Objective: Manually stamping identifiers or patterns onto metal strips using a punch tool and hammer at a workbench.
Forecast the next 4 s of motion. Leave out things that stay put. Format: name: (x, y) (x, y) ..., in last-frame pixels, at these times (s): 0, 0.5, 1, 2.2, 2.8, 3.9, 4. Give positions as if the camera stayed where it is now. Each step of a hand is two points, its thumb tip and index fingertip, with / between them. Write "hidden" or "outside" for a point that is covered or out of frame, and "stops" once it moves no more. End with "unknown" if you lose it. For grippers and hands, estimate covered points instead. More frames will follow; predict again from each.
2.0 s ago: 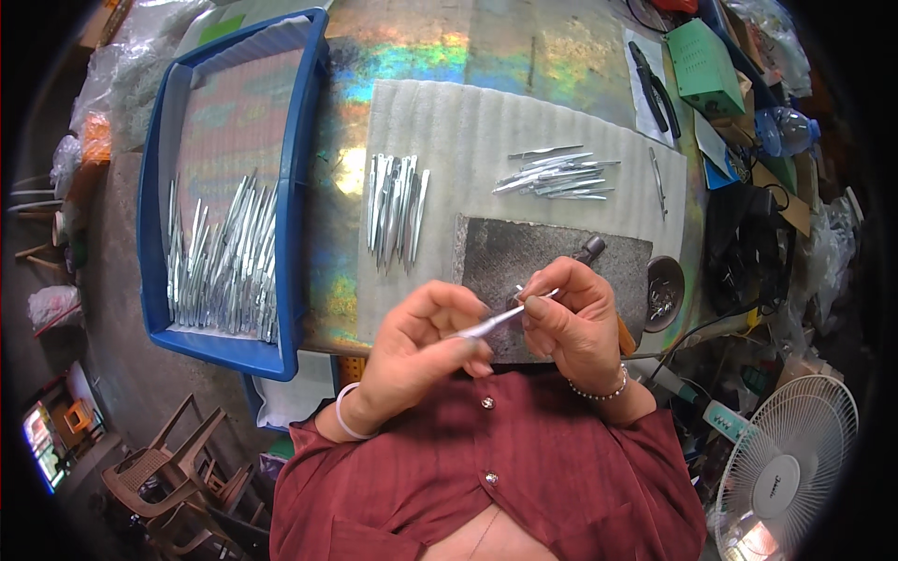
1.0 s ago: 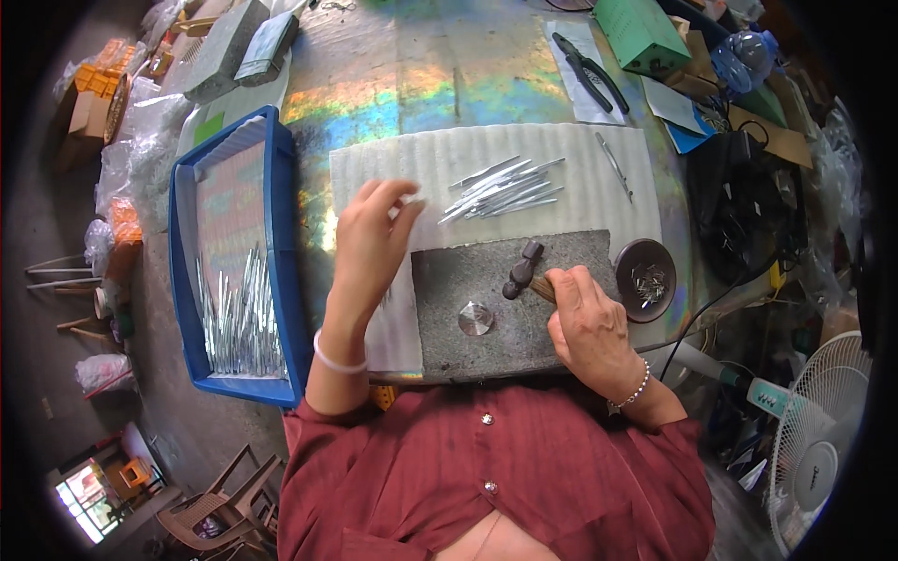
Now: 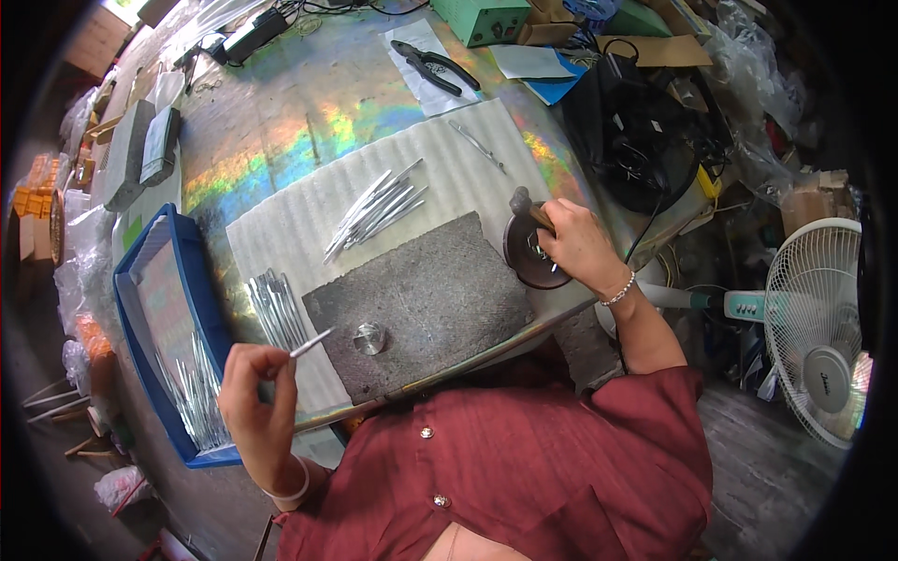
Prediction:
ball-peen hammer with wooden handle: (539, 216) (539, 221) (450, 279) (424, 281) (442, 295) stops
slim silver metal strip: (306, 348) (330, 363) (320, 362) (309, 357) (322, 353) (331, 359) (332, 360)
left hand: (286, 363)/(278, 360) (347, 360)/(343, 353) (330, 364)/(340, 354) (326, 355)/(333, 346) (357, 348)/(357, 343) (362, 350)/(363, 347) (363, 350)/(363, 348)
right hand: (545, 231)/(550, 220) (543, 235)/(549, 232) (439, 314)/(434, 296) (411, 305)/(401, 273) (422, 319)/(416, 299) stops

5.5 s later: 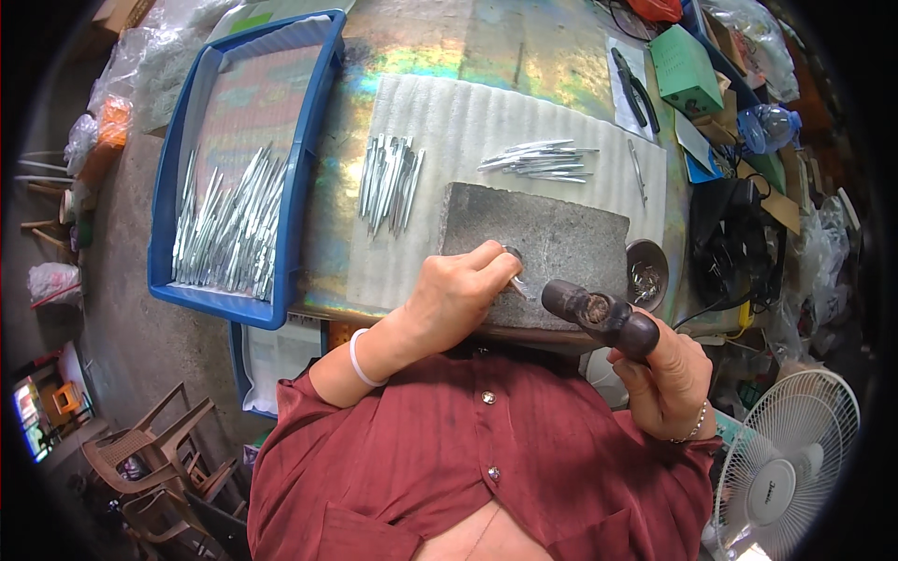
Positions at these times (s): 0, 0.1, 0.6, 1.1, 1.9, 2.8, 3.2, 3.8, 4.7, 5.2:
ball-peen hammer with wooden handle: (617, 334) (602, 332) (669, 393) (589, 351) (561, 225) stops
slim silver metal strip: (516, 283) (516, 284) (519, 285) (516, 284) (430, 200) (526, 247) (523, 277) (531, 281) (521, 303) (524, 294)
slim pointed metal tool: (637, 173) (637, 173) (637, 173) (637, 173) (637, 173) (574, 272) (547, 265) (553, 271) (530, 298) (533, 289)
left hand: (497, 279)/(510, 271) (497, 278)/(510, 270) (496, 279)/(509, 273) (494, 280)/(510, 275) (465, 236)/(462, 189) (510, 273)/(520, 244) (519, 290)/(517, 276) (527, 297)/(528, 286) (543, 258)/(528, 278) (548, 253)/(530, 272)
right hand: (609, 363)/(617, 306) (606, 365)/(614, 307) (620, 412)/(623, 359) (628, 391)/(630, 354) (624, 228)/(627, 205) (569, 270)/(569, 257) (532, 281)/(539, 264) (541, 285)/(544, 266) (547, 228)/(552, 251) (548, 223)/(551, 244)

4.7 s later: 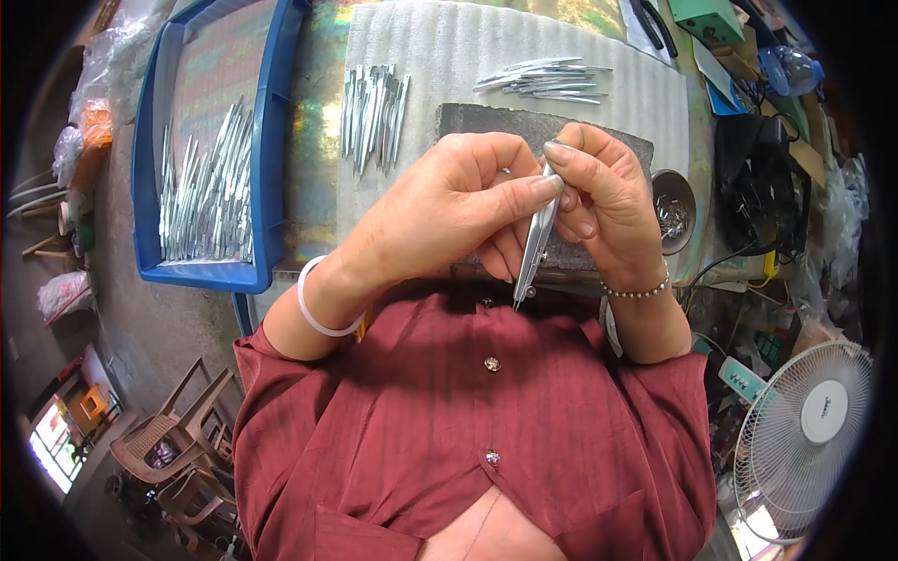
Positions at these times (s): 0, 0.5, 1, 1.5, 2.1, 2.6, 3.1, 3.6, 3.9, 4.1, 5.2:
ball-peen hammer with wooden handle: (578, 138) (578, 138) (578, 138) (578, 138) (609, 186) (599, 187) (613, 204) (592, 218) (662, 286) (629, 282) (599, 191)
slim silver metal strip: (533, 238) (537, 227) (541, 214) (447, 191) (455, 176) (461, 181) (515, 231) (533, 223) (530, 218) (528, 216) (414, 103)
slim pointed metal tool: (544, 231) (548, 222) (551, 207) (659, 109) (650, 98) stops
left hand: (558, 181)/(540, 206) (563, 174)/(543, 200) (567, 181)/(547, 185) (466, 207)/(457, 186) (488, 199)/(493, 191) (491, 195)/(496, 192) (494, 213)/(520, 196) (504, 221)/(517, 208) (501, 213)/(519, 203) (503, 213)/(517, 203) (454, 138)/(466, 110)
right hand: (560, 145)/(568, 173) (560, 140)/(567, 166) (567, 130)/(569, 157) (653, 65)/(661, 68) (597, 231)/(603, 185) (600, 230)/(601, 183) (584, 244)/(587, 200) (582, 265)/(587, 211) (648, 318)/(660, 256) (638, 311)/(649, 251) (605, 222)/(608, 178)

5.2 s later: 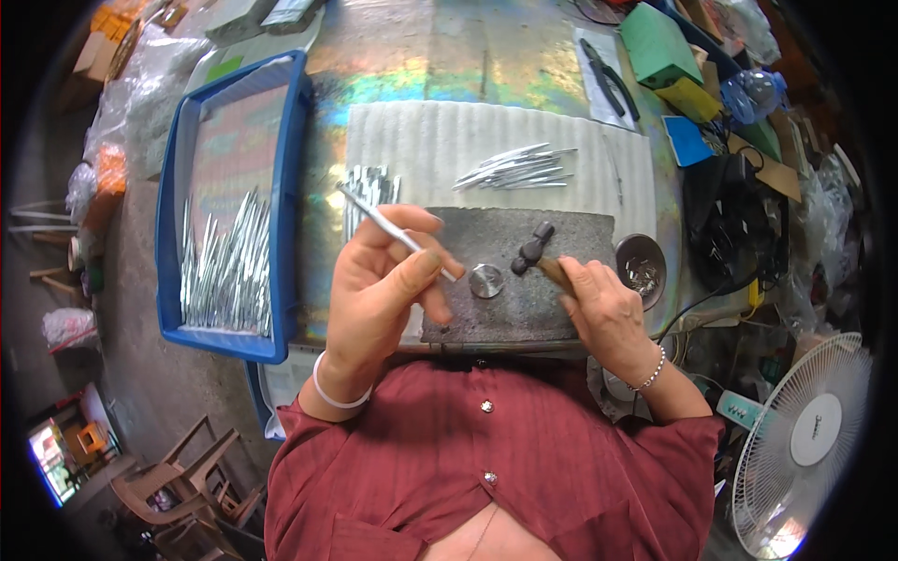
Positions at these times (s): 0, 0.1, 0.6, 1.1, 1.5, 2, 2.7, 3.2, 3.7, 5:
slim silver metal strip: (394, 231) (390, 236) (401, 235) (439, 243) (492, 292) (493, 305) (493, 311) stops
slim pointed metal tool: (615, 168) (615, 168) (621, 172) (619, 230) (518, 274) (511, 285) (513, 293) (508, 303) (515, 287) (509, 291)
left hand: (425, 258)/(434, 232) (428, 269)/(423, 222) (411, 233)/(427, 234) (445, 258)/(463, 258) (483, 312)/(490, 287) (488, 318)/(491, 305) (489, 322)/(491, 312) (490, 334)/(490, 325) (491, 323)/(488, 330) (487, 322)/(488, 326)
right hand: (571, 295)/(568, 258) (582, 270)/(581, 235) (616, 152)/(617, 132) (623, 200)/(614, 202) (513, 284)/(510, 270) (499, 298)/(504, 278) (495, 312)/(507, 293) (496, 314)/(507, 303) (506, 299)/(517, 299) (498, 303)/(512, 302)

